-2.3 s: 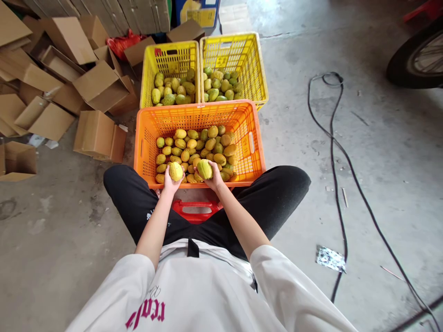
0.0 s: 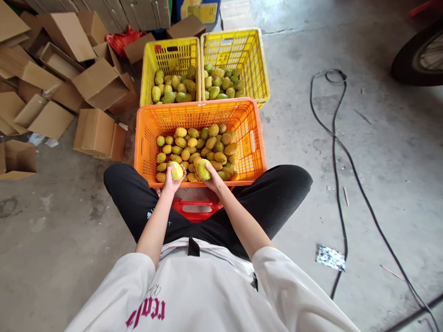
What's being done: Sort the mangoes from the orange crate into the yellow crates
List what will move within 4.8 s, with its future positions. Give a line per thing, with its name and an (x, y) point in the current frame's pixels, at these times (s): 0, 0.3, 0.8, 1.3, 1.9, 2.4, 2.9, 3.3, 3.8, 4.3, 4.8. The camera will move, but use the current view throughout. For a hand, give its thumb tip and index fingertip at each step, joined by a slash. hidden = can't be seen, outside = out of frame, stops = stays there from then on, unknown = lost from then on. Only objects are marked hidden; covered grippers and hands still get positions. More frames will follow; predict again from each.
yellow-green mango: (203, 170) (204, 167) (206, 165) (212, 162) (209, 164) (210, 165) stops
right hand: (203, 161)/(202, 161) (208, 158)/(201, 159) (212, 156)/(204, 159) stops

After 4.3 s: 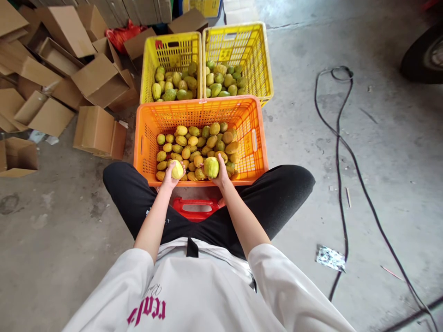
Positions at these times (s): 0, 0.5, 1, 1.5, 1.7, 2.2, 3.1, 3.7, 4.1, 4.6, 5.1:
yellow-green mango: (211, 167) (211, 167) (210, 168) (210, 168) (212, 166) (212, 167) (212, 166) (210, 166) (210, 166) (207, 165) (174, 66)
right hand: (217, 152)/(209, 159) (215, 154)/(207, 158) (215, 157)/(205, 158) (212, 154)/(208, 160) (217, 154)/(210, 158) (218, 153)/(209, 158) (218, 154)/(209, 158) (213, 156)/(210, 158) (215, 158)/(206, 159) (211, 158)/(206, 159) (214, 93)/(198, 102)

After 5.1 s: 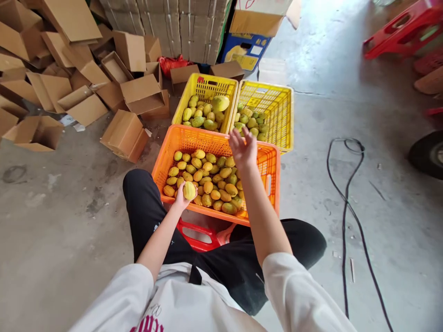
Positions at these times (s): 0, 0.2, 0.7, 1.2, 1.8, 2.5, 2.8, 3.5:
small yellow mango: (189, 191) (190, 191) (201, 181) (215, 169) (206, 172) (200, 174) (196, 169) (197, 196)
right hand: (248, 135)/(231, 137) (216, 196)/(212, 203) (208, 199)/(209, 203) (209, 199)/(209, 203) (209, 203)/(208, 207) (209, 206)/(207, 211) (209, 206)/(208, 210) (212, 202)/(210, 204)

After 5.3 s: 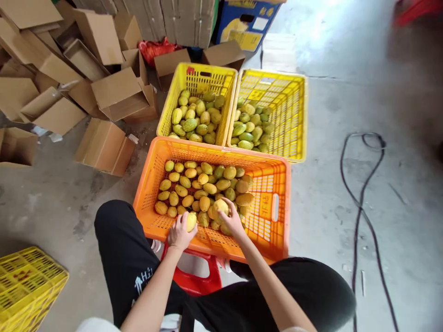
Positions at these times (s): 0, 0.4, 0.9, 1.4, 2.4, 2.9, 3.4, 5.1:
small yellow mango: (190, 221) (184, 220) (177, 222) (184, 226) (183, 223) (182, 229) (183, 224) (184, 225)
large yellow-green mango: (221, 209) (216, 235) (221, 232) (219, 232) stops
left hand: (193, 224)/(188, 212) (192, 223)/(183, 213) (173, 215)/(178, 213) (181, 218)/(186, 214) (178, 213)/(184, 213) (180, 216)/(186, 217) (178, 213)/(187, 212) (183, 216)/(187, 215)
right hand: (218, 210)/(219, 199) (223, 228)/(218, 218) (230, 227)/(220, 221) unknown

